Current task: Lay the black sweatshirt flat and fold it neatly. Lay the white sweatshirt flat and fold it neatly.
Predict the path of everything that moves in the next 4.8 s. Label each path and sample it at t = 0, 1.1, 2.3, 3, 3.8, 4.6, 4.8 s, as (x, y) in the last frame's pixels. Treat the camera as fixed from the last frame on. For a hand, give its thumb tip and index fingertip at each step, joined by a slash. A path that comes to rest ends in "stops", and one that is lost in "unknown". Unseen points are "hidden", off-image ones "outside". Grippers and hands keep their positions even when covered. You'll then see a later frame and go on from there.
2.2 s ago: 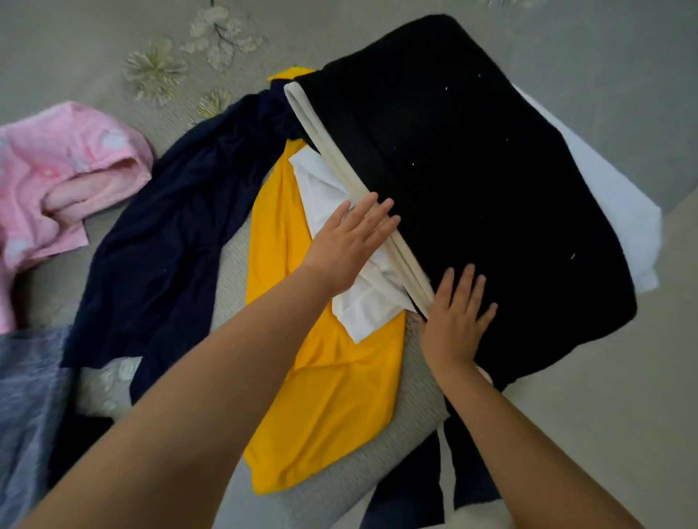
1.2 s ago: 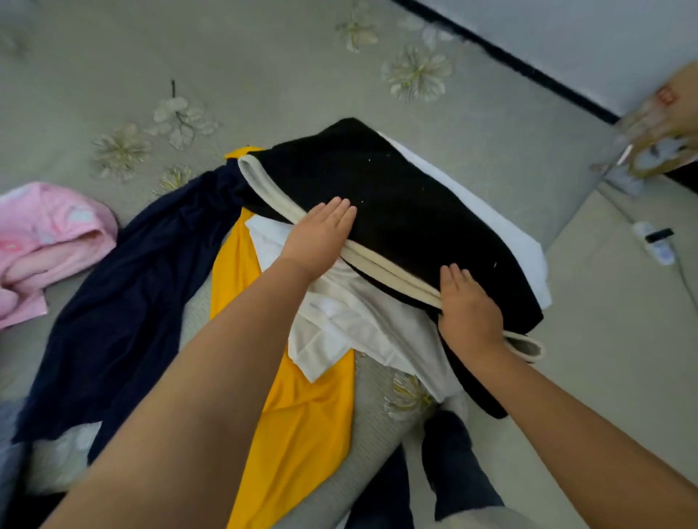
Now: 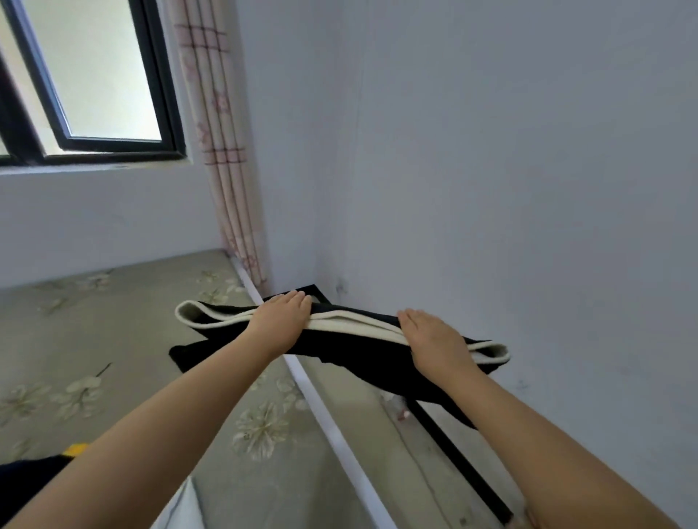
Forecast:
black sweatshirt with cream trim: (354, 338) (315, 254) (175, 220) (164, 261) (160, 267) stops
white sweatshirt: (183, 509) (183, 509) (183, 509) (183, 509) (183, 509) (183, 509) (142, 524)
left hand: (300, 310)/(313, 282) (282, 245)/(277, 230) (146, 214)/(141, 207) (174, 275)/(163, 270) (186, 312)/(169, 318) (211, 505)/outside (213, 507)/outside
right hand: (412, 332)/(397, 299) (344, 242)/(331, 227) (194, 209)/(183, 204) (198, 276)/(189, 267) (196, 293)/(181, 292) (193, 475)/(159, 504) (176, 489)/(167, 507)

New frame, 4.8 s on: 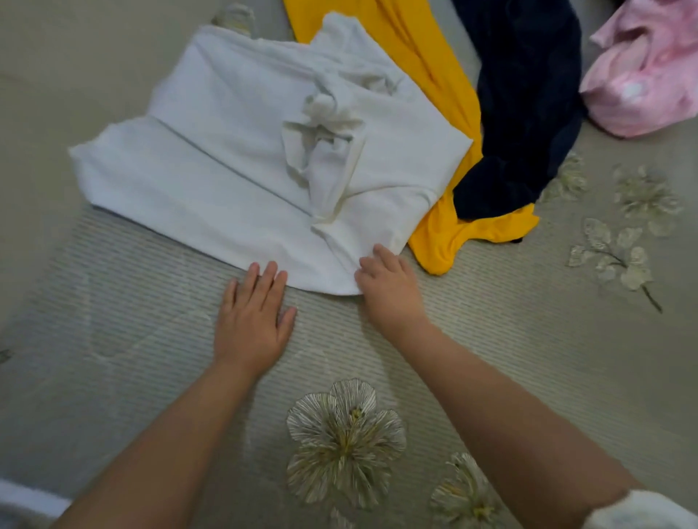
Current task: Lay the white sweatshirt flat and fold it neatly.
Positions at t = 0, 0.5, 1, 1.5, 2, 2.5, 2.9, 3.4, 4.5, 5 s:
white sweatshirt: (278, 164) (387, 254) (620, 491) (652, 497) (609, 491) outside outside hidden hidden hidden
left hand: (295, 308)/(279, 282) (409, 342)/(426, 298) outside outside/(595, 519) outside (612, 496)/(594, 466) (639, 479)/(639, 459) outside unknown
right hand: (369, 287)/(359, 270) (549, 441)/(534, 419) outside outside outside outside outside unknown

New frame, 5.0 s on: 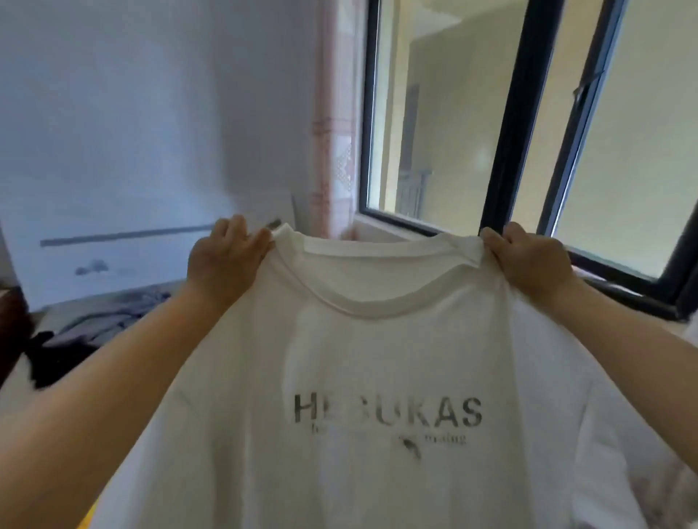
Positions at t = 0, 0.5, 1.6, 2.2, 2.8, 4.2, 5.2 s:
white sweatshirt: (382, 414) (347, 478) outside outside (359, 519) (350, 526) outside
left hand: (266, 240)/(251, 247) (288, 405)/(288, 399) (330, 486)/(319, 479) (343, 481)/(332, 478) (340, 482)/(330, 481) (264, 489)/(249, 476) (234, 487)/(238, 482)
right hand: (503, 245)/(491, 232) (420, 408)/(412, 404) (366, 480)/(373, 470) (439, 433)/(450, 436) (360, 463)/(365, 451) (350, 465)/(354, 447) outside

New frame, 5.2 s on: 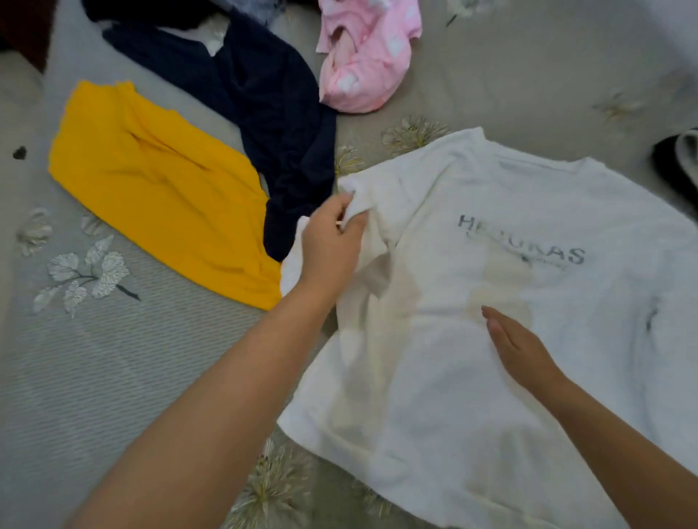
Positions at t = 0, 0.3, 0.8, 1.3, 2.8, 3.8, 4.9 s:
white sweatshirt: (491, 327) (535, 343) (526, 329) (532, 322) (501, 305) (460, 285) (460, 277)
left hand: (360, 204)/(365, 199) (527, 302)/(523, 289) (420, 308)/(413, 280) (466, 314)/(460, 309) (464, 242)/(420, 231) (367, 236)/(364, 225) (339, 235)/(354, 215)
right hand: (486, 322)/(477, 308) (631, 387)/(609, 381) (520, 311)/(504, 295) (697, 343)/(689, 336) (613, 254)/(610, 245) (379, 158)/(392, 147) (430, 211)/(437, 196)

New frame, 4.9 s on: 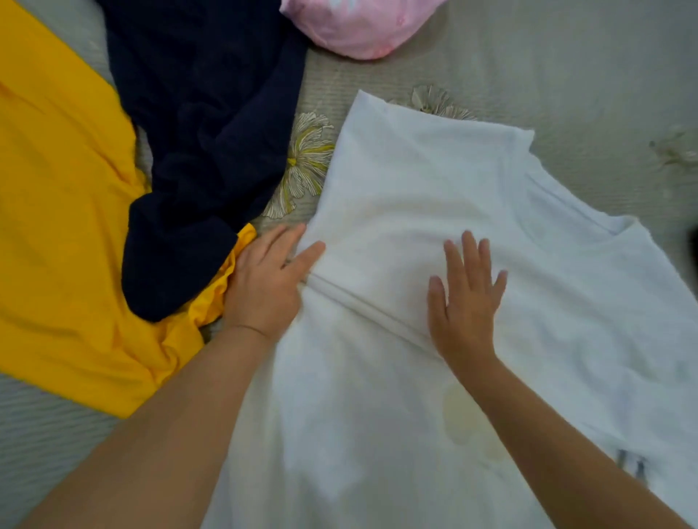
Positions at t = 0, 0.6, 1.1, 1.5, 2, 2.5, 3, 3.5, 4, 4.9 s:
white sweatshirt: (447, 371) (480, 417) (480, 417) (575, 457) (633, 454) outside (482, 460) (445, 408) (500, 408) (502, 385)
left hand: (276, 278)/(307, 247) (339, 319)/(367, 267) (534, 466)/(561, 426) (614, 459)/(630, 410) (638, 477)/(649, 425) (661, 478)/(674, 432) (414, 438)/(418, 389) (491, 504)/(504, 452) (402, 222)/(426, 226) (409, 269)/(359, 226)
right hand: (432, 275)/(444, 245) (427, 353)/(445, 324) outside outside outside outside (629, 454)/(605, 411) (626, 459)/(631, 430) (632, 444)/(626, 441) (662, 349)/(617, 348)

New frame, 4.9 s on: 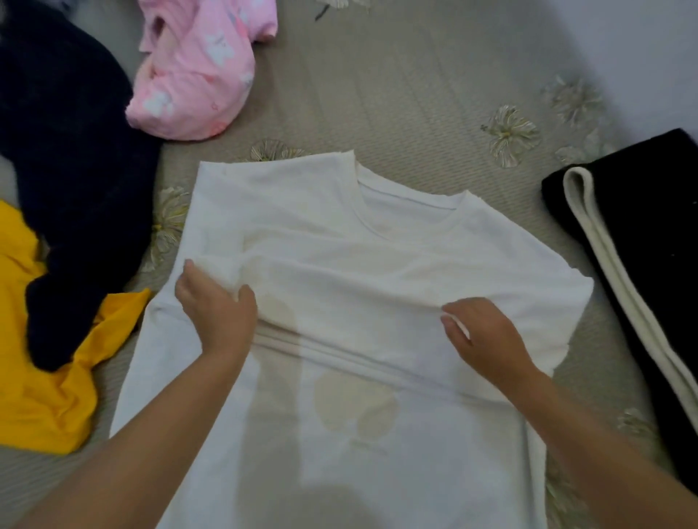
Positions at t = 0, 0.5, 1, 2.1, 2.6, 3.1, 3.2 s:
white sweatshirt: (354, 365) (369, 339) (364, 333) (339, 415) (330, 465) (333, 479) (336, 481)
left hand: (243, 285)/(190, 262) (252, 224)/(252, 228) (277, 217)/(280, 201) outside/(306, 489) outside outside outside
right hand: (445, 300)/(446, 310) (481, 251)/(482, 263) (430, 272)/(439, 258) outside/(419, 525) outside outside outside

